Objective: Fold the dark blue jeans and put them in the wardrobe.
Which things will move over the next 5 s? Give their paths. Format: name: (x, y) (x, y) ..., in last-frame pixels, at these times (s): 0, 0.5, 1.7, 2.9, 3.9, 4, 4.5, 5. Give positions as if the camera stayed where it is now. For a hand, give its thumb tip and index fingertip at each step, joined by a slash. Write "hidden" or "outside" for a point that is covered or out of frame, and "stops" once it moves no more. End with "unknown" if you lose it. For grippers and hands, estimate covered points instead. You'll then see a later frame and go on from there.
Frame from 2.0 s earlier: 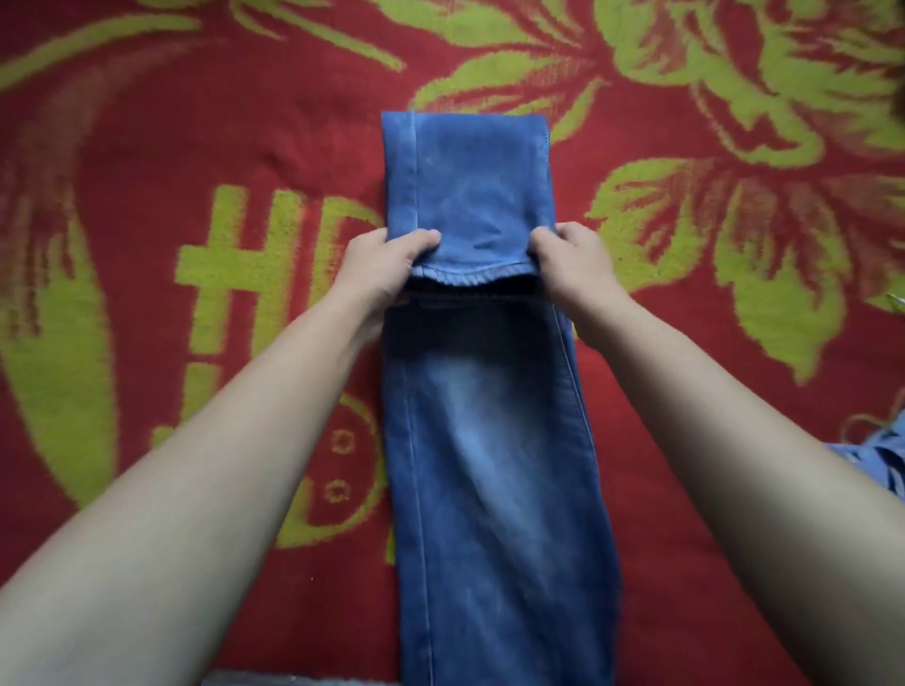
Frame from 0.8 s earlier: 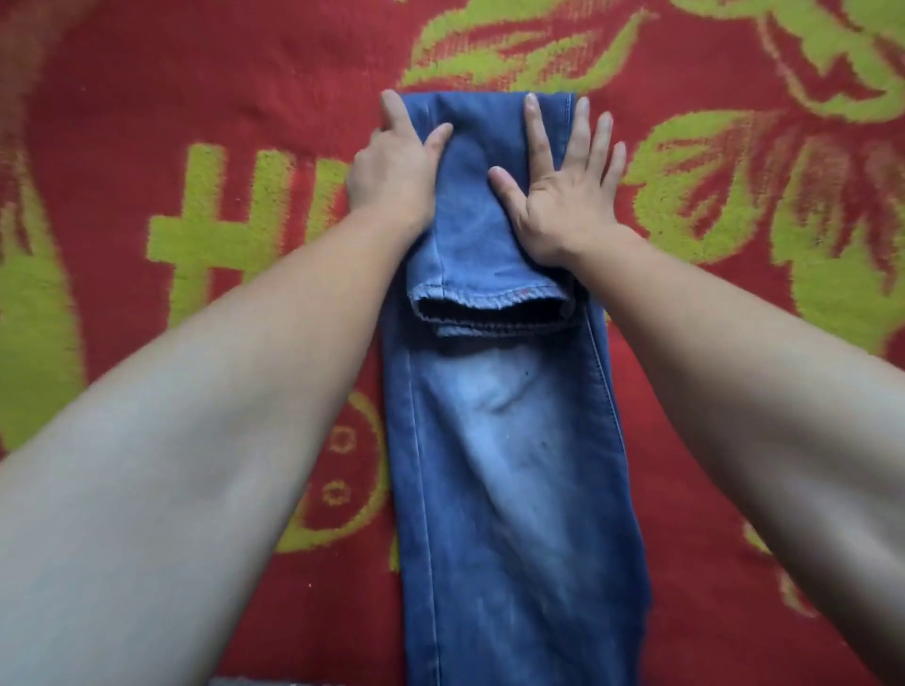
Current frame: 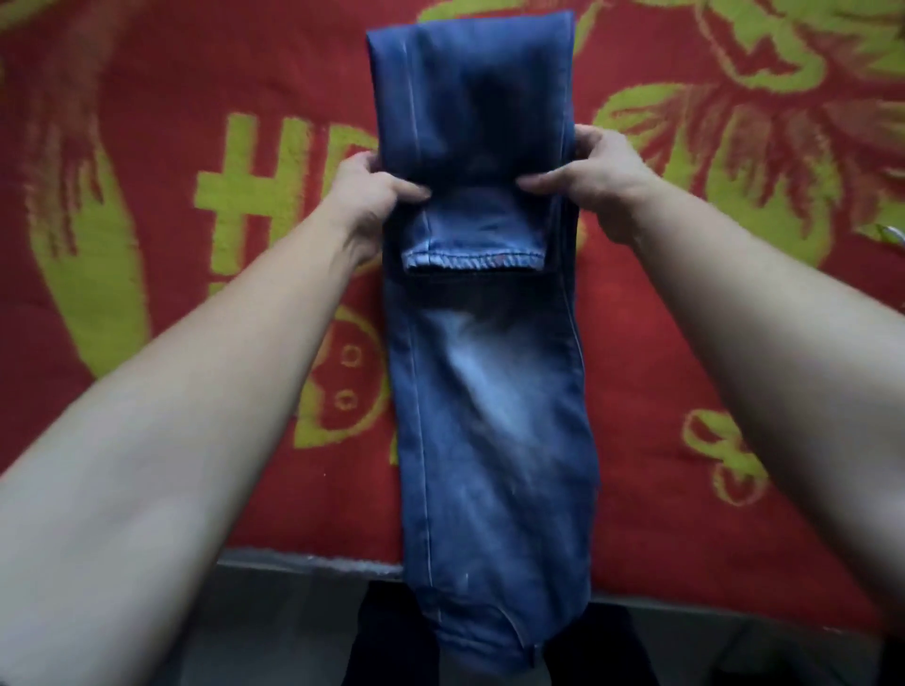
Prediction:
dark blue jeans: (485, 332) (494, 462) (492, 452) (501, 398) (496, 410) (493, 412) (486, 426) (486, 547)
left hand: (429, 207)/(418, 177) (403, 366)/(416, 332) (443, 393)/(406, 365) (382, 367)/(403, 327) (478, 473)/(469, 352) (476, 474)/(469, 354) (459, 393)/(468, 293) (410, 527)/(432, 431)
right hand: (517, 194)/(522, 158) (585, 362)/(578, 335) (529, 390)/(567, 363) (630, 362)/(619, 351) (509, 473)/(530, 386) (511, 479)/(529, 387) (525, 403)/(539, 328) (546, 543)/(518, 436)

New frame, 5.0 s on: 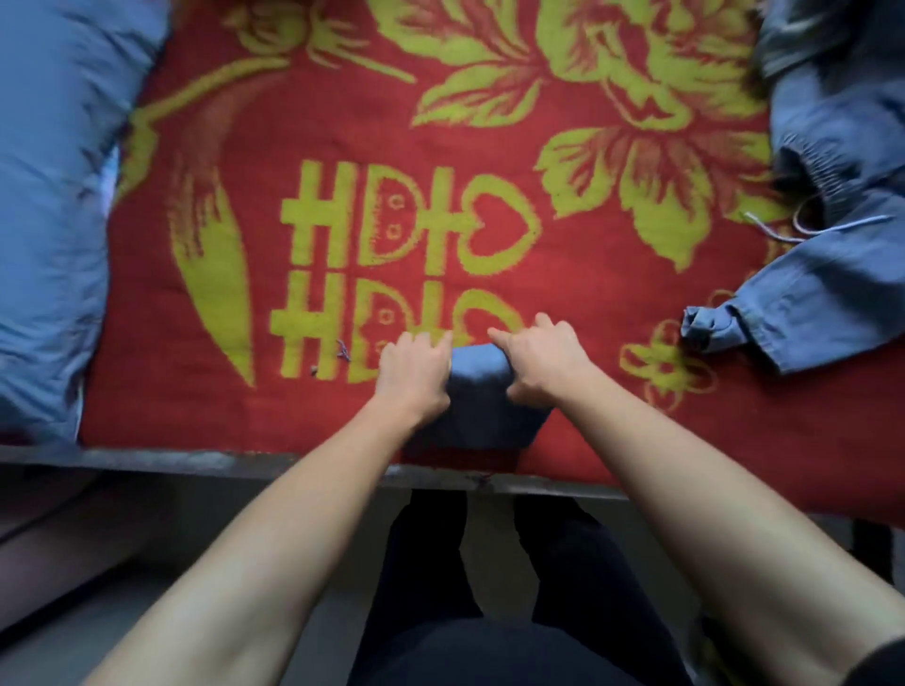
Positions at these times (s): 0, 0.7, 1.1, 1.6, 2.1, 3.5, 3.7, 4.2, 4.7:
dark blue jeans: (478, 396) outside hidden hidden hidden hidden hidden hidden hidden
left hand: (433, 385)/(444, 332) outside unknown
right hand: (512, 386)/(494, 333) outside/(108, 607) unknown

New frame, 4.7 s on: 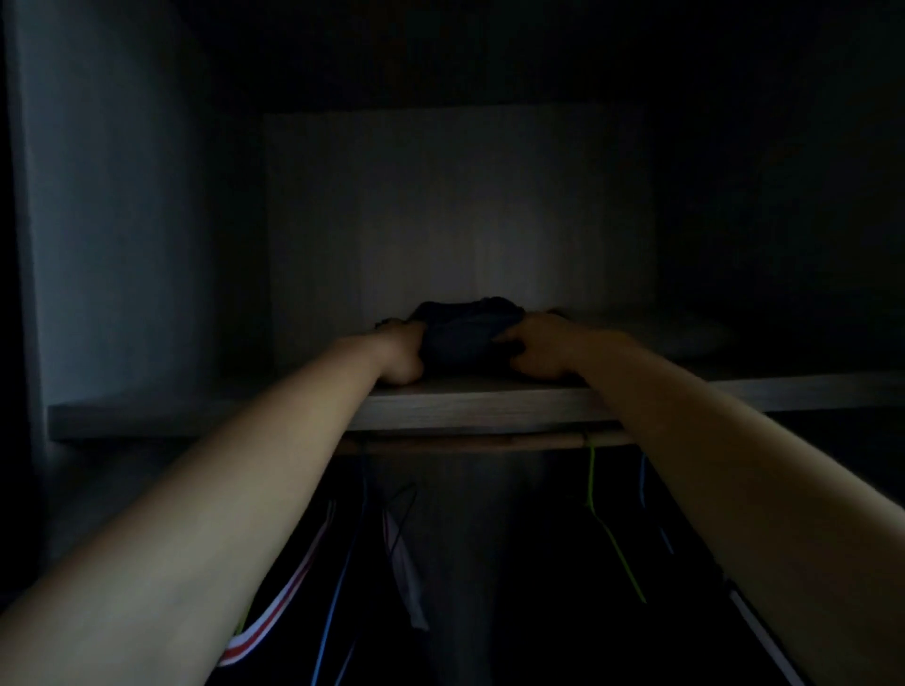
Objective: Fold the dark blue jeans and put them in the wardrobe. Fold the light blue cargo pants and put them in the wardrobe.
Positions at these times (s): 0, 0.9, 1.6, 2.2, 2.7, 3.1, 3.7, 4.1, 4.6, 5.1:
dark blue jeans: (464, 337) (431, 390) hidden hidden hidden hidden hidden hidden hidden hidden
left hand: (420, 364)/(424, 332) outside unknown
right hand: (507, 359)/(492, 342) outside unknown

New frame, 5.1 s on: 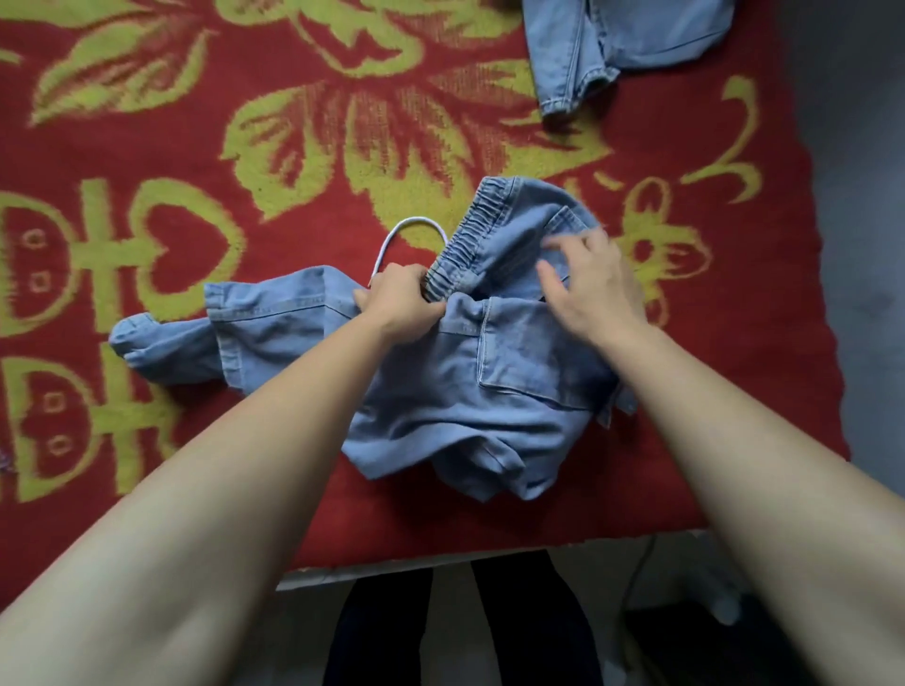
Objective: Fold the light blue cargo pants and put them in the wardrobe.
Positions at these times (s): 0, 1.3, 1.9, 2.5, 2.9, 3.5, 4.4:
light blue cargo pants: (467, 354) outside (302, 502) hidden hidden hidden hidden

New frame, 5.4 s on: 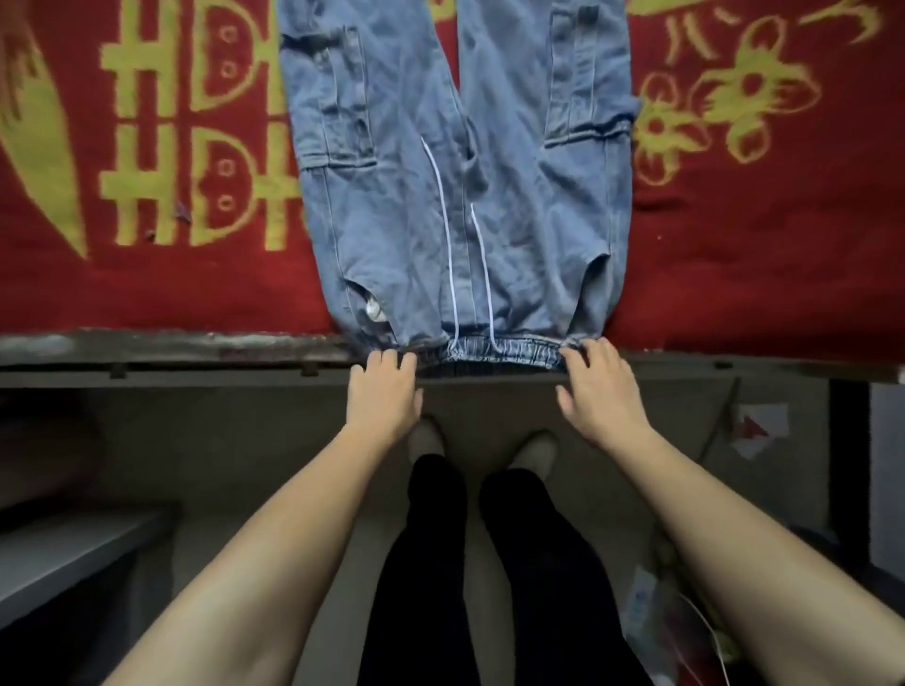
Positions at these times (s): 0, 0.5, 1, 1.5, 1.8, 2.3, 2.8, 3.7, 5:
light blue cargo pants: (464, 170) (462, 201) (466, 226) (468, 225) (469, 230) (477, 223) (470, 220) (395, 223) (376, 147)
left hand: (420, 392)/(405, 365) (438, 372)/(423, 332) (442, 394)/(435, 363) (515, 349)/(523, 306) (531, 359)/(539, 303) (592, 326)/(552, 316) (587, 320)/(579, 327) (345, 352)/(346, 359) (329, 166)/(306, 157)
right hand: (562, 395)/(569, 356) (551, 381)/(553, 337) (580, 379)/(567, 355) (620, 262)/(634, 262) (619, 224)/(629, 228) (644, 204)/(648, 212) (614, 215)/(616, 226) (328, 268)/(325, 267) (414, 127)/(408, 105)

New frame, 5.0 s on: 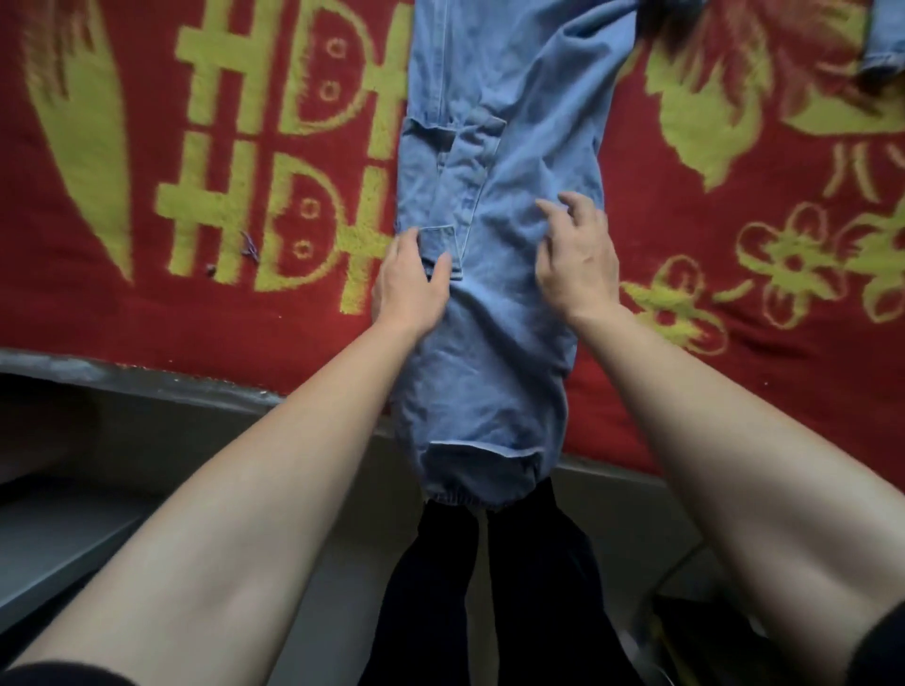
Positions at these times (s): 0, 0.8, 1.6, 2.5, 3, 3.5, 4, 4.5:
light blue cargo pants: (502, 240) (513, 184) (480, 197) (489, 96) (495, 91) (491, 64) (490, 74) (493, 88)
left hand: (444, 253)/(414, 228) (456, 181)/(435, 192) (392, 195)/(389, 194) (445, 15)/outside stops
right hand: (554, 234)/(548, 201) (510, 49)/(519, 65) (424, 77)/(419, 85) outside outside outside outside outside

